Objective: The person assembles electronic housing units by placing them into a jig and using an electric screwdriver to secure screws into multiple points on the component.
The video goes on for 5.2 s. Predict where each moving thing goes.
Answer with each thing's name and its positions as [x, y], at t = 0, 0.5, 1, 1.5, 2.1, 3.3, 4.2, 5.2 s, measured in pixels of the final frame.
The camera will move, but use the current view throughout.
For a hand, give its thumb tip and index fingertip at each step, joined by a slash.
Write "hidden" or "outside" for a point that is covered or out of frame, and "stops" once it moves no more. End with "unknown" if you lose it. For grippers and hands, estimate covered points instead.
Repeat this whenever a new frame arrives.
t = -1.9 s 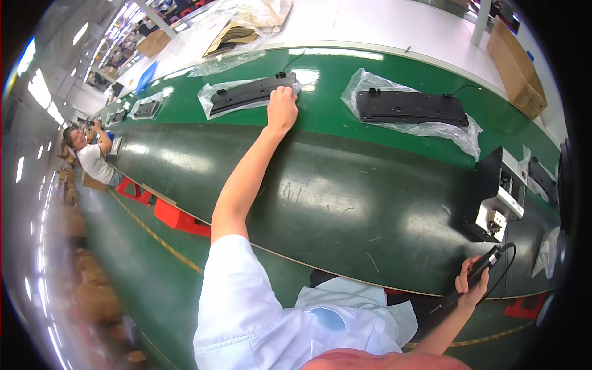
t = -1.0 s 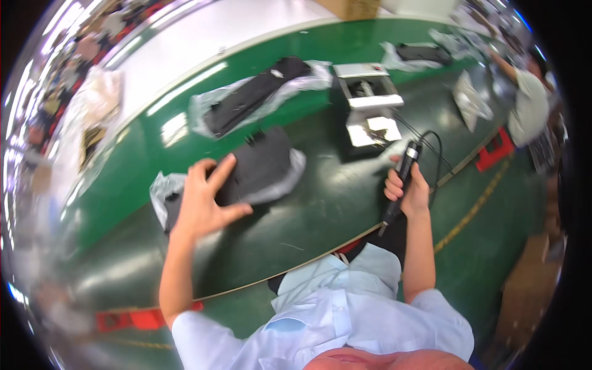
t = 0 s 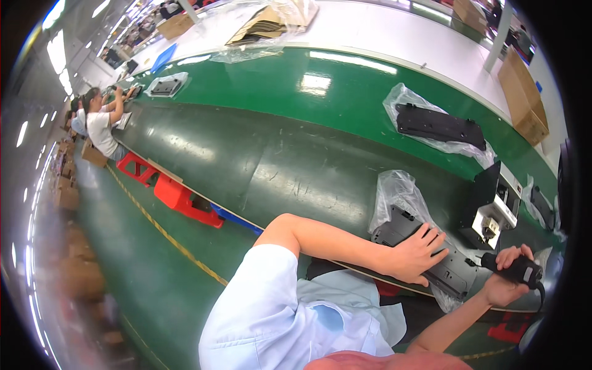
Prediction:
black electric screwdriver: [511, 266] [524, 260] [504, 255] [503, 247] [502, 280] [516, 266] [511, 259] [503, 300]
left hand: [423, 286]/[447, 252] [419, 279]/[441, 245] [419, 277]/[441, 243] [420, 277]/[442, 243] [418, 275]/[442, 243] stops
right hand: [526, 296]/[526, 245] [529, 286]/[525, 238] [513, 274]/[499, 237] [511, 265]/[497, 233] [508, 300]/[499, 261] [526, 279]/[516, 250] [524, 267]/[510, 246] [507, 317]/[500, 287]

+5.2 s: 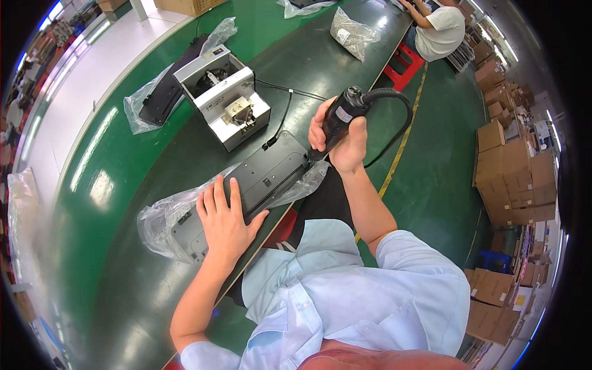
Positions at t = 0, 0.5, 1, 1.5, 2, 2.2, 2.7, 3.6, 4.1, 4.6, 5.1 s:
black electric screwdriver: [338, 121] [357, 113] [271, 90] [241, 126] [260, 92] [277, 143] [268, 169] [227, 148] [198, 165] [263, 93] [234, 201]
black keyboard housing on clear plastic bag: [243, 194] [254, 188] [267, 177] [258, 179] [258, 183] [257, 182] [262, 179] [257, 184] [255, 183] [258, 185] [252, 189]
left hand: [261, 214]/[232, 181] [274, 203]/[245, 171] [255, 214]/[229, 189] [248, 222]/[220, 198] [252, 223]/[223, 195] [250, 223]/[221, 194] [249, 223]/[222, 194] [252, 222]/[218, 196] [253, 221]/[219, 196] [254, 222]/[224, 197] [254, 223]/[226, 195]
right hand: [367, 122]/[319, 118] [392, 124]/[322, 102] [292, 86]/[246, 90] [256, 117]/[228, 127] [290, 81]/[247, 84] [311, 146]/[256, 135] [285, 178]/[249, 172] [256, 144]/[211, 142] [214, 158]/[191, 163] [299, 81]/[248, 84] [255, 205]/[224, 204]

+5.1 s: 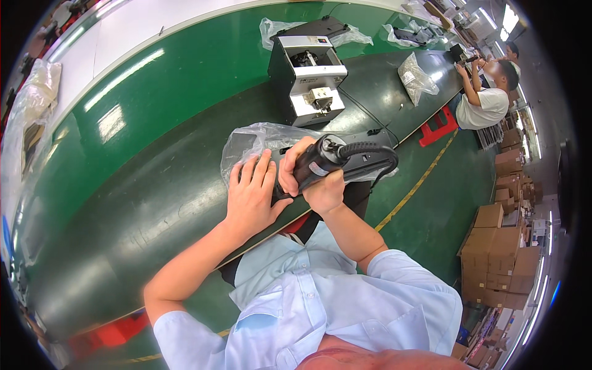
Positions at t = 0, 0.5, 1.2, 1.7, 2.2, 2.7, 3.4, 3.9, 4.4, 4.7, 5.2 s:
black electric screwdriver: [313, 165] [384, 147] [382, 173] [362, 149] [363, 148] [363, 149] [364, 148] [360, 146] [396, 146] [393, 118] [361, 101]
black keyboard housing on clear plastic bag: [320, 165] [312, 164] [301, 168] [175, 140] [191, 80] stops
black keyboard housing on clear plastic bag: hidden hidden hidden [33, 226] [33, 226] [33, 226] [52, 191] [73, 164] [258, 187] [314, 173] [305, 162]
left hand: [285, 201]/[273, 165] [276, 200]/[266, 165] [307, 196]/[312, 154] [182, 169]/[166, 132] [194, 131]/[192, 117] [58, 218]/[56, 223] [93, 167]/[84, 161] [95, 165]/[75, 143] [277, 213]/[275, 161] [317, 200]/[316, 158] [299, 194]/[289, 154]
right hand: [340, 172]/[291, 167] [424, 149]/[364, 136] [375, 159]/[370, 161] [365, 132]/[352, 123] [366, 133]/[352, 124] [368, 131]/[354, 122] [366, 129]/[354, 121] [365, 129]/[351, 121] [423, 145]/[400, 116] [412, 141]/[368, 85] [385, 105]/[341, 86]

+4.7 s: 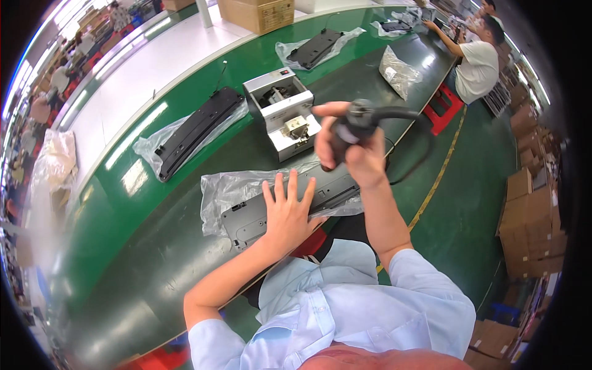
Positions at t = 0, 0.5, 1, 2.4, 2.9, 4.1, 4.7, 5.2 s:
black electric screwdriver: [348, 134] [323, 124] [305, 132] [344, 143] [336, 147] [352, 113] [339, 124] [387, 142]
black keyboard housing on clear plastic bag: [291, 203] [281, 194] hidden [284, 194] [287, 195] [292, 190] [285, 196] [293, 195]
left hand: [322, 220]/[312, 182] [304, 218]/[287, 184] unknown
right hand: [366, 153]/[322, 108] [341, 123]/[306, 114] [315, 125]/[292, 131] [366, 142]/[329, 133] [352, 150]/[323, 147] [364, 103]/[341, 106] [362, 122]/[327, 115] [407, 142]/[375, 132]

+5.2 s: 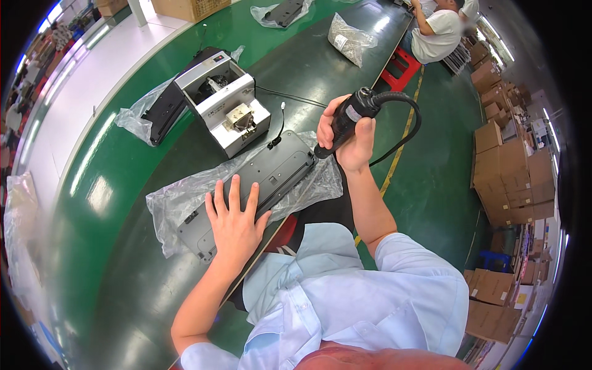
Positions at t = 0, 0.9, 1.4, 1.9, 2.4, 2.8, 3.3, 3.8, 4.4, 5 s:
black electric screwdriver: [344, 122] [283, 91] [270, 108] [259, 91] [251, 122] [276, 100] [271, 151] [264, 156] [253, 161] [256, 122]
black keyboard housing on clear plastic bag: [250, 196] [260, 189] [260, 180] [268, 175] [270, 176] [266, 176] hidden hidden [269, 174] [271, 173]
right hand: [369, 121]/[328, 112] [312, 94]/[262, 88] [285, 100]/[250, 101] [275, 81]/[243, 86] [263, 111]/[238, 119] [296, 104]/[255, 90] [298, 152]/[253, 140] [286, 163]/[248, 152] [275, 159]/[242, 155] [285, 113]/[238, 109]

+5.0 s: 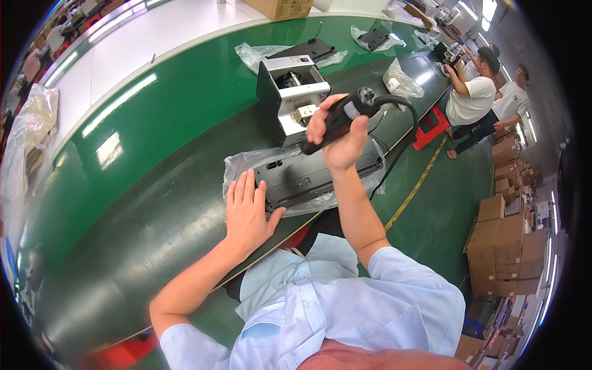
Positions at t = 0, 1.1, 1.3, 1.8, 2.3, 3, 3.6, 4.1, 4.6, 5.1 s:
black electric screwdriver: [338, 120] [361, 98] [347, 104] [304, 179] [342, 172] [386, 191] [356, 150] [358, 146] [348, 129] [349, 128]
black keyboard housing on clear plastic bag: [314, 173] [316, 172] [315, 174] [314, 179] [312, 174] [319, 175] [180, 148] [163, 110] stops
left hand: [279, 211]/[262, 183] [282, 211]/[263, 175] [281, 211]/[262, 176] [281, 212]/[263, 177] [279, 211]/[262, 176] [303, 205]/[305, 168] [171, 196]/[153, 161] [222, 137]/[226, 128] [389, 289]/[392, 286] [394, 270]/[399, 270]
right hand: [367, 120]/[322, 106] [388, 100]/[348, 84] [375, 103]/[336, 92] [329, 190]/[281, 176] [376, 183]/[317, 167] [391, 172]/[372, 177] [362, 131]/[342, 128] [362, 125]/[349, 124] [344, 113]/[339, 121] [344, 116]/[339, 119]

